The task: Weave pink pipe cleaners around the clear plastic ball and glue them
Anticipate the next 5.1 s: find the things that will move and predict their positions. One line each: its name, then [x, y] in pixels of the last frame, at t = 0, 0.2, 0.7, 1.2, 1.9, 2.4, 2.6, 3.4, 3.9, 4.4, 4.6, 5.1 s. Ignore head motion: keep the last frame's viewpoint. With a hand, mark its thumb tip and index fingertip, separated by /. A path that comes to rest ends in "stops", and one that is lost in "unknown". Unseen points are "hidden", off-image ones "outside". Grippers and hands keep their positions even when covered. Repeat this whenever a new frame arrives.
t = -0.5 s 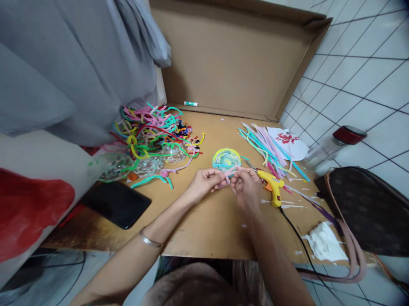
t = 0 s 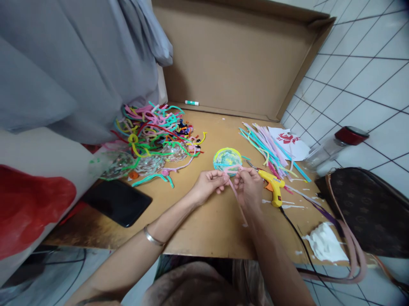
pink pipe cleaner: [229, 179] [229, 180] [228, 181] [228, 182] [224, 178] [223, 180] [223, 181] [221, 187] [223, 190] [222, 186] stops
left hand: [233, 179]/[229, 182] [233, 177]/[228, 181] [231, 175]/[226, 179] [231, 177]/[225, 170] [223, 167]/[219, 171] [223, 169]/[219, 172] [224, 168]/[220, 173] [220, 173]/[223, 177] [219, 175]/[218, 181] [217, 171]/[217, 175] stops
right hand: [238, 169]/[242, 172] [237, 169]/[241, 172] [227, 171]/[227, 172] [229, 176]/[232, 179] [221, 174]/[223, 174] [226, 170]/[225, 174] [227, 170]/[225, 175] [221, 174]/[223, 185] [225, 175]/[224, 180] [232, 168]/[232, 171] [224, 174]/[226, 178] [223, 176]/[224, 179]

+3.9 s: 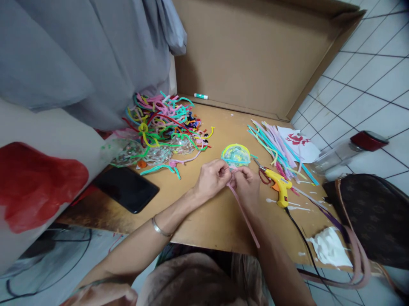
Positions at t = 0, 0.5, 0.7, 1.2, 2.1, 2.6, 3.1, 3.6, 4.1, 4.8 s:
pink pipe cleaner: [231, 186] [230, 182] [231, 182] [230, 182] [230, 184] [230, 180] [240, 172] [233, 176] [234, 182] [230, 182]
left hand: [227, 171]/[226, 176] [225, 167]/[225, 171] [226, 167]/[226, 170] [225, 167]/[225, 171] [225, 169]/[225, 172] [226, 163]/[225, 165] [227, 158]/[228, 164] [238, 166]/[231, 173] [237, 179]/[232, 187] [237, 175]/[230, 184]
right hand: [234, 171]/[233, 176] [242, 164]/[242, 168] [233, 170]/[235, 174] [232, 172]/[233, 175] [233, 173]/[232, 178] [232, 171]/[231, 175] [243, 164]/[242, 167] [239, 166]/[241, 161] [239, 166]/[239, 175] [238, 167]/[237, 176]

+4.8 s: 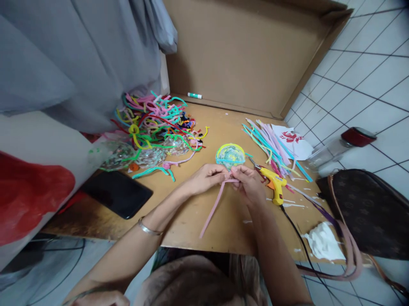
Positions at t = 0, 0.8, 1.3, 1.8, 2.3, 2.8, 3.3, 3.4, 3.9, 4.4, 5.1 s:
pink pipe cleaner: [224, 183] [212, 158] [213, 195] [223, 164] [221, 160] [220, 160] [226, 161] [226, 161] [222, 164] [223, 165] [224, 171]
left hand: [231, 176]/[224, 185] [215, 152]/[209, 161] [227, 169]/[230, 170] [222, 163]/[222, 169] [218, 160]/[218, 167] [216, 161]/[215, 164] [219, 168]/[219, 171] [219, 168]/[218, 172] [217, 166]/[217, 171] [217, 167]/[217, 171] [216, 162]/[216, 166]
right hand: [232, 168]/[232, 176] [237, 166]/[235, 171] [231, 169]/[227, 173] [233, 170]/[229, 171] [244, 165]/[238, 164] [236, 167]/[233, 173] [234, 170]/[230, 171] [234, 170]/[230, 170] [231, 169]/[230, 173] [230, 172]/[229, 174] [230, 170]/[232, 171]

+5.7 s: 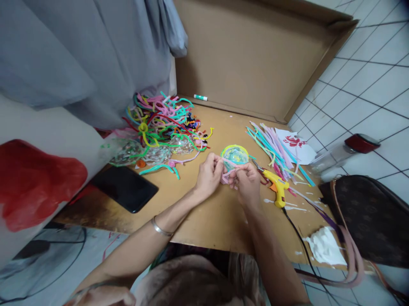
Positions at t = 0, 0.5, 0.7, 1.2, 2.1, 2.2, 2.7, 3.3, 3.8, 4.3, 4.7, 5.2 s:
left hand: [223, 161]/[222, 166] [224, 162]/[222, 167] [225, 161]/[223, 167] [228, 161]/[223, 166] [226, 159]/[224, 165] [224, 158]/[223, 164] [223, 158]/[221, 163] [222, 159]/[221, 163] [227, 160]/[225, 164] [235, 165]/[231, 167] [237, 165]/[230, 169] [236, 166]/[231, 171]
right hand: [235, 170]/[239, 169] [238, 169]/[241, 168] [237, 171]/[241, 169] [239, 170]/[243, 169] [237, 172]/[240, 171] [236, 173]/[240, 172] [235, 172]/[239, 171] [221, 172]/[226, 166] [224, 170]/[227, 177] [234, 168]/[233, 171] [233, 168]/[232, 173] [239, 166]/[242, 162]

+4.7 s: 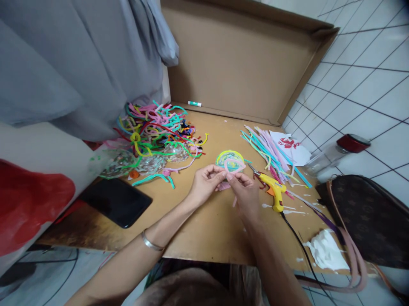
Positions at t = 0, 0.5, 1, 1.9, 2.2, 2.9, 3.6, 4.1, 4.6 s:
pink pipe cleaner: [229, 173] [227, 178] [231, 184] [230, 184] [233, 187] [230, 183] [226, 179] [226, 176] [229, 173]
left hand: [231, 171]/[225, 175] [230, 172]/[226, 178] [234, 179]/[229, 184] [234, 178]/[229, 183] [234, 182]/[232, 185] [232, 181]/[230, 185] [230, 174]/[226, 180] [229, 172]/[225, 178] [228, 171]/[225, 174]
right hand: [228, 175]/[227, 180] [234, 172]/[237, 168] [241, 172]/[233, 169] [240, 171]/[237, 171] [236, 172]/[235, 176] [233, 173]/[228, 176] [240, 169]/[238, 168] [241, 168]/[239, 168] [227, 176]/[228, 177]

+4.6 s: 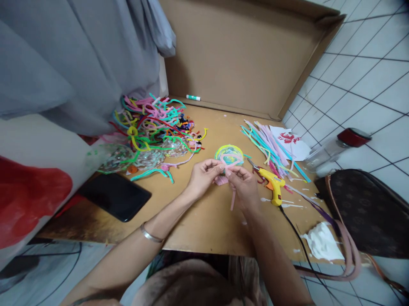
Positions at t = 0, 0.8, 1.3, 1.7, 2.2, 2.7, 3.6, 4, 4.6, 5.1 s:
pink pipe cleaner: [228, 167] [228, 169] [227, 170] [219, 173] [222, 174] [223, 175] [227, 178] [224, 174] stops
left hand: [227, 165]/[224, 169] [227, 167]/[226, 173] [228, 167]/[226, 174] [223, 162]/[219, 172] [224, 164]/[221, 172] [226, 165]/[222, 173] [232, 170]/[226, 180] [229, 167]/[224, 176] stops
right hand: [226, 170]/[227, 171] [228, 169]/[229, 177] [226, 170]/[228, 179] [234, 166]/[235, 165] [235, 168]/[237, 170] [237, 166]/[237, 165] [238, 167]/[231, 166] [243, 163]/[238, 159] [238, 167]/[236, 164] [239, 165]/[235, 170]

